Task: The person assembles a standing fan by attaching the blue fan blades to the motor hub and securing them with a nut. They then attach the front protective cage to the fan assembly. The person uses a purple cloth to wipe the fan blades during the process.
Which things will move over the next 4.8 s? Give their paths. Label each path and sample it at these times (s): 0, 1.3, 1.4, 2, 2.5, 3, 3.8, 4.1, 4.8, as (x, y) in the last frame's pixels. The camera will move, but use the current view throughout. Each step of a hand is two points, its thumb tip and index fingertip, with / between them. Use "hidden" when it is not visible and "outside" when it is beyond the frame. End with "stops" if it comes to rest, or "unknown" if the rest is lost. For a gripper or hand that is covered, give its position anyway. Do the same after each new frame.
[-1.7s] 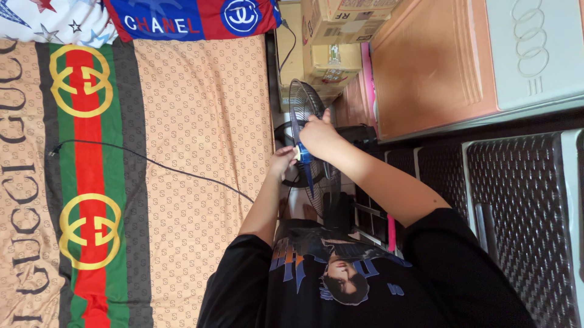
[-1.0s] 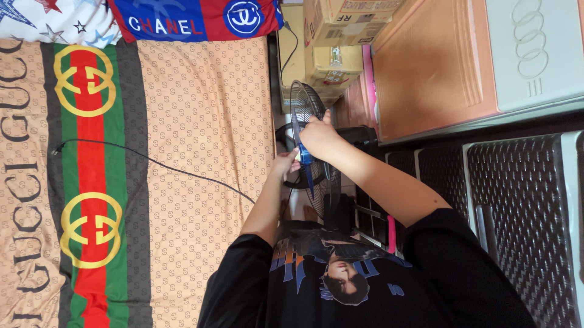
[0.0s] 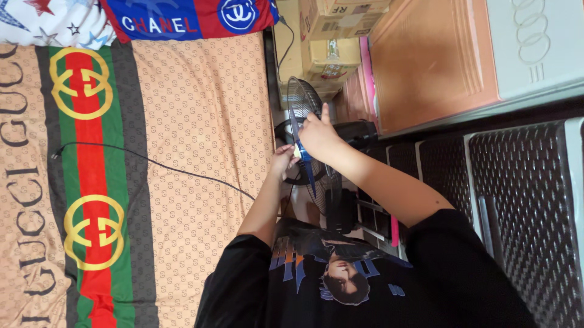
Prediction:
cream blade nut: (297, 151) (304, 138) (303, 142) (299, 148) (299, 147) (303, 145) (295, 152) (301, 146) (300, 147)
blue fan blades: (304, 151) (316, 138) stops
right hand: (307, 137)/(308, 134) (281, 181)/(283, 174) (284, 178)/(288, 171) (306, 159)/(320, 152) stops

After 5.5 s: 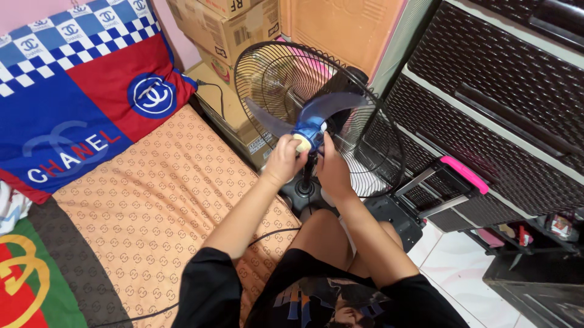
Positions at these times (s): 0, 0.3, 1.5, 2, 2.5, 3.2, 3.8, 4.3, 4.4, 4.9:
cream blade nut: (301, 143) (303, 141) (306, 149) (332, 149) (370, 161) (373, 148) (388, 145) (395, 141) (396, 138) (401, 137)
blue fan blades: (309, 129) (312, 128) (312, 139) (335, 138) (368, 149) (368, 129) (384, 126) (396, 130) (396, 126) (408, 96)
black standing fan with rear cage: (322, 113) (322, 113) (322, 113) (344, 119) (365, 125) (366, 114) (368, 110) (370, 113) (369, 109) (362, 108)
left hand: (306, 151)/(298, 139) (309, 148)/(297, 138) (312, 151)/(296, 153) (325, 157)/(315, 159) (346, 164)/(343, 149) (361, 135)/(359, 129) (374, 134)/(369, 124) (368, 137)/(372, 128) (371, 134)/(376, 127) (399, 105)/(391, 111)
right hand: (320, 156)/(327, 131) (325, 156)/(331, 129) (330, 169)/(341, 150) (358, 180)/(359, 175) (377, 166)/(372, 166) (366, 150)/(379, 155) (380, 151)/(392, 149) (404, 137)/(402, 143) stops

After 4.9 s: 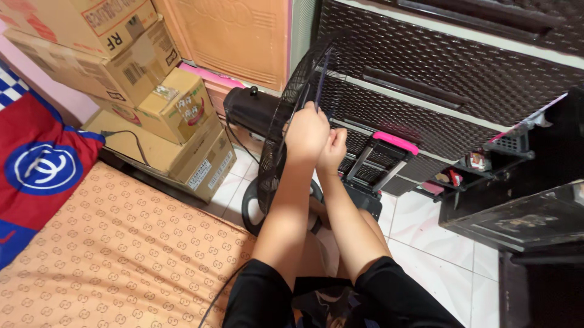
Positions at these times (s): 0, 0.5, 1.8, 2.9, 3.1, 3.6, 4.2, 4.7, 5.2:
cream blade nut: (328, 136) (331, 134) (324, 129) (323, 149) stops
blue fan blades: (318, 102) (321, 133) (314, 128) (310, 141) stops
left hand: (318, 106)/(313, 113) (310, 160)/(307, 148) (307, 146)/(304, 136) (311, 154)/(282, 139) (283, 155)/(261, 145) (282, 187)/(272, 177) (376, 144)/(376, 138) (416, 63)/(412, 42) (368, 50)/(342, 23)
right hand: (333, 129)/(331, 136) (337, 122)/(334, 129) (330, 120)/(327, 124) (357, 134)/(340, 141) (356, 138)/(338, 145) (353, 155)/(334, 165) (379, 115)/(365, 122) (383, 93)/(380, 96) (335, 50)/(344, 65)

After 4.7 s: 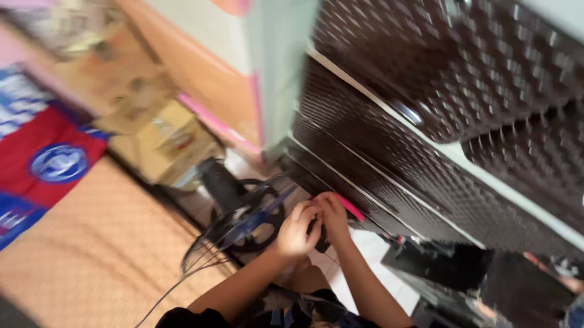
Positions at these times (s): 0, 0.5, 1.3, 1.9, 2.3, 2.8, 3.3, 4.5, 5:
left hand: (320, 223)/(320, 209) (246, 261)/(231, 246) outside outside outside outside outside outside outside
right hand: (321, 200)/(319, 201) (265, 198)/(269, 210) outside outside outside outside outside outside outside

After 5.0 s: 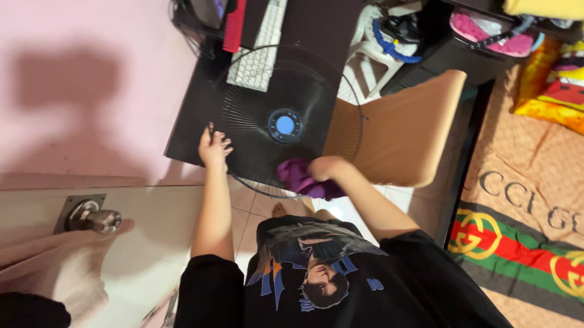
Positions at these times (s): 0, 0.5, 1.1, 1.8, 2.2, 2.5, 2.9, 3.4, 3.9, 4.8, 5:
front fan cage with blue center cap: (286, 125) (296, 120) (321, 132) (254, 168) (238, 166) (279, 140) (341, 158) (515, 253) outside outside outside
purple cloth: (306, 179) (395, 134) (407, 160) (308, 143) (289, 133) (292, 144) (292, 144) (292, 144) (292, 144) hidden hidden
left hand: (219, 134)/(213, 125) (346, 194)/(338, 155) (375, 185)/(377, 170) (209, 228)/(215, 190) (100, 266)/(113, 215) (114, 229)/(128, 195) (208, 165)/(247, 153) (428, 285)/(459, 250) outside outside outside
right hand: (314, 177)/(311, 178) (408, 140)/(414, 122) (425, 175)/(428, 157) (310, 149)/(314, 124) (284, 155)/(279, 148) (357, 141)/(338, 144) (441, 200)/(426, 209) (454, 287)/(456, 271) outside outside outside

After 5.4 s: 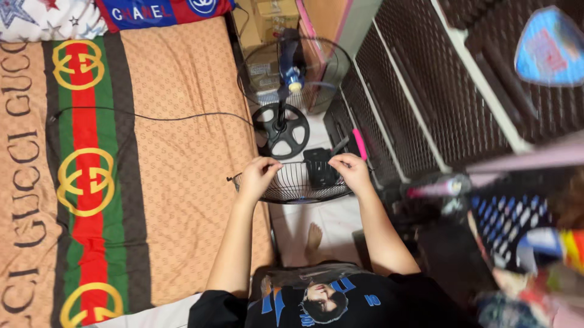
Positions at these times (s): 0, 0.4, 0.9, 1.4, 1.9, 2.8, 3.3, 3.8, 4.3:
black standing fan with rear cage: (292, 66) (292, 66) (292, 66) (292, 66) (292, 66) (291, 68) (292, 68) (290, 77) (291, 80)
front fan cage with blue center cap: (299, 187) (314, 134) (301, 80) (295, 72) (294, 74) (288, 74) (293, 69) (290, 79) (295, 83)
left hand: (282, 167)/(278, 165) (304, 116)/(298, 116) (289, 56)/(284, 55) (284, 42)/(279, 41) (281, 41)/(277, 41) (280, 44)/(273, 43) (278, 44)/(275, 42) (332, 59)/(333, 39) (331, 75)/(336, 46)
right hand: (332, 163)/(333, 161) (347, 116)/(347, 115) (332, 61)/(333, 57) (324, 49)/(327, 46) (322, 48)/(326, 47) (320, 56)/(330, 51) (346, 55)/(348, 53) (358, 66)/(353, 69) (356, 67)/(354, 67)

